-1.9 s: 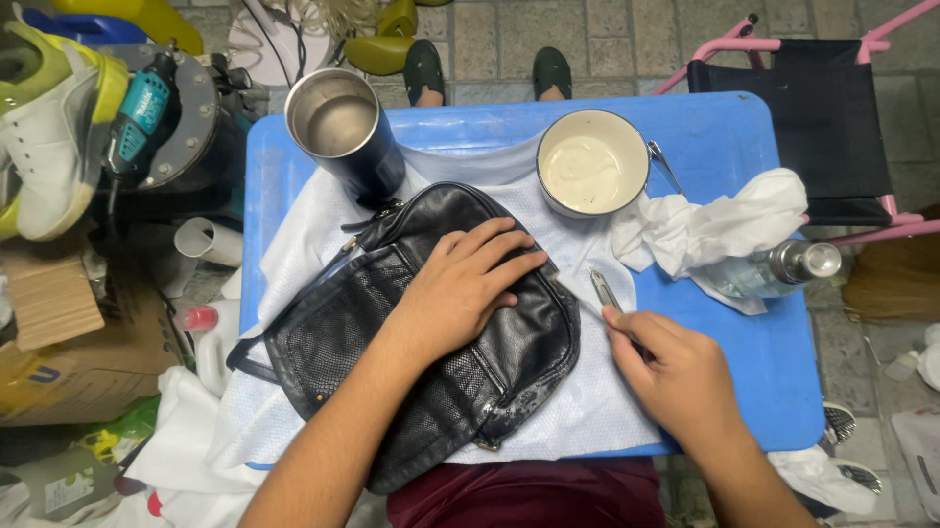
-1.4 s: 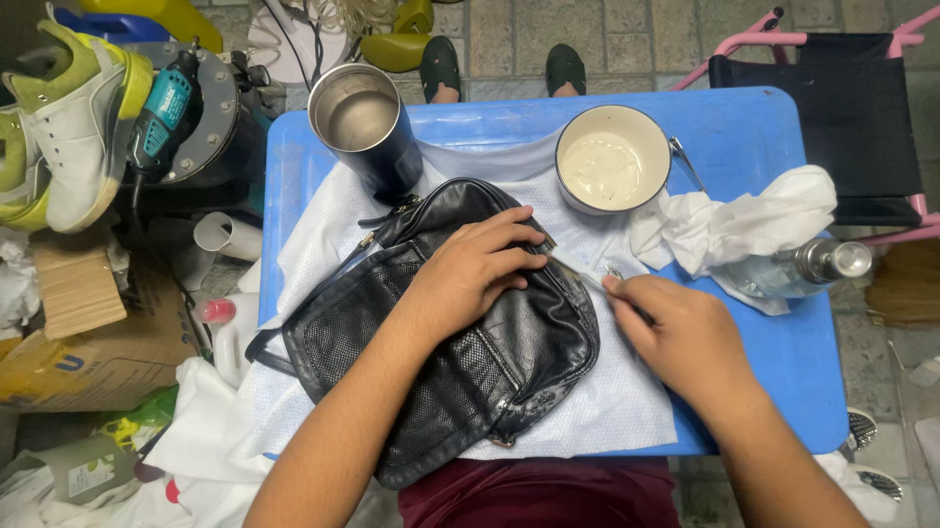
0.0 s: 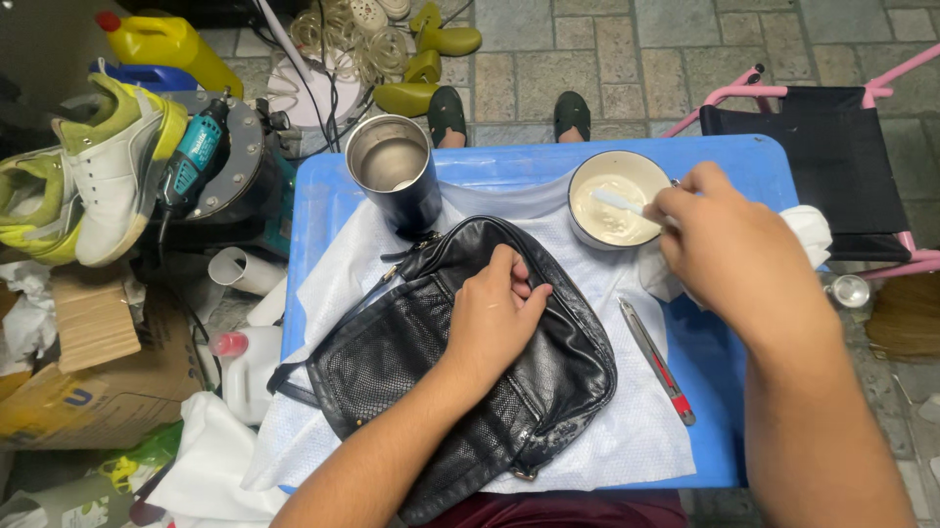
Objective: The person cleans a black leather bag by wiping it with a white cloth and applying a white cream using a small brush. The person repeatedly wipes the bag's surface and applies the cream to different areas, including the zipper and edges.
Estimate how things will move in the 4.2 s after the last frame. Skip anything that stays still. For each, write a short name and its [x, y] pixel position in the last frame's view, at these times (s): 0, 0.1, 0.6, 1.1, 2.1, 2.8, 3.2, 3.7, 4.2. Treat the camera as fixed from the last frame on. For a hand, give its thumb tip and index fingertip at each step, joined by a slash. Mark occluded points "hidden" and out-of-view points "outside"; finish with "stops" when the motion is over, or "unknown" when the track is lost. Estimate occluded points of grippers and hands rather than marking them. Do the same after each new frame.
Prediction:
small white toothbrush: [646, 213] [660, 217] [602, 304] [636, 336] [551, 260] [567, 283] [523, 234] [664, 218] [629, 215]
left hand: [549, 289]/[520, 280] [545, 287]/[517, 278] [539, 292]/[523, 278] [533, 290]/[518, 278] [538, 289]/[516, 306] [539, 291]/[514, 302] [538, 297]/[515, 307] [488, 268]/[457, 203] [481, 274]/[484, 254]
right hand: [672, 228]/[661, 211] [687, 251]/[683, 232] [628, 323]/[616, 305] [662, 353]/[655, 340] [565, 282]/[558, 262] [582, 299]/[579, 286] [535, 253]/[532, 239] [683, 240]/[683, 225] [634, 221]/[643, 218]

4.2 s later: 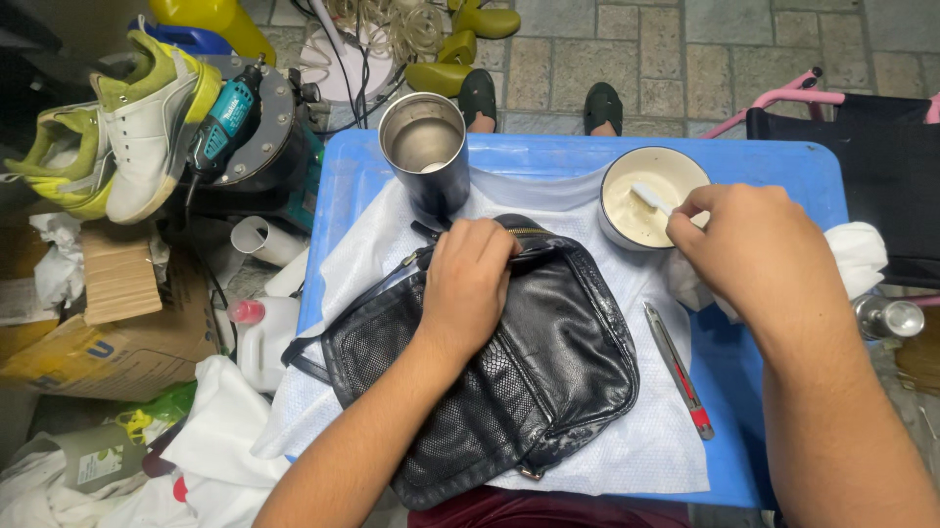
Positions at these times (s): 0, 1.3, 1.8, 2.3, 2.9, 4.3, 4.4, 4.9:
small white toothbrush: [671, 214] [569, 239] [552, 240] [552, 232] [501, 255] [455, 270] [491, 250] [487, 245]
left hand: [508, 263]/[513, 242] [505, 279]/[484, 225] [507, 274]/[441, 205] [495, 272]/[431, 211] [489, 285]/[448, 222] [409, 239]/[420, 230] stops
right hand: [677, 221]/[686, 219] [610, 259]/[591, 243] [596, 249]/[566, 240] [573, 248]/[566, 235] [525, 269]/[520, 253] [475, 286]/[470, 272] [501, 270]/[502, 260] [506, 270]/[506, 256]

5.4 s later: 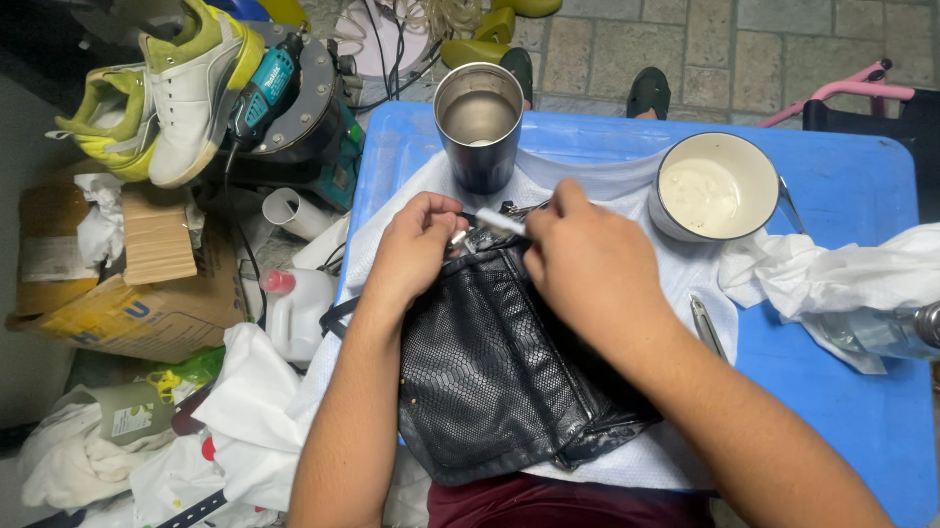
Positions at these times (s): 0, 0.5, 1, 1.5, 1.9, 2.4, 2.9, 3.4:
black leather bag: [521, 349] [524, 353] [533, 353] [544, 354] [540, 352] [538, 357] [537, 353] [532, 350]
small white toothbrush: [523, 230] [534, 256] [665, 245] [616, 240] [590, 234] [588, 227] [671, 242] [697, 327]
left hand: [452, 217]/[460, 212] [468, 217]/[463, 209] [560, 249]/[557, 200] [566, 252]/[565, 247] [563, 250]/[549, 252] [550, 258]/[510, 198] stops
right hand: [537, 252]/[546, 237] [548, 282]/[552, 268] [686, 268]/[681, 254] [644, 258]/[636, 240] [613, 252]/[606, 236] [614, 241]/[604, 226] [693, 265]/[694, 252] [722, 353]/[715, 334]

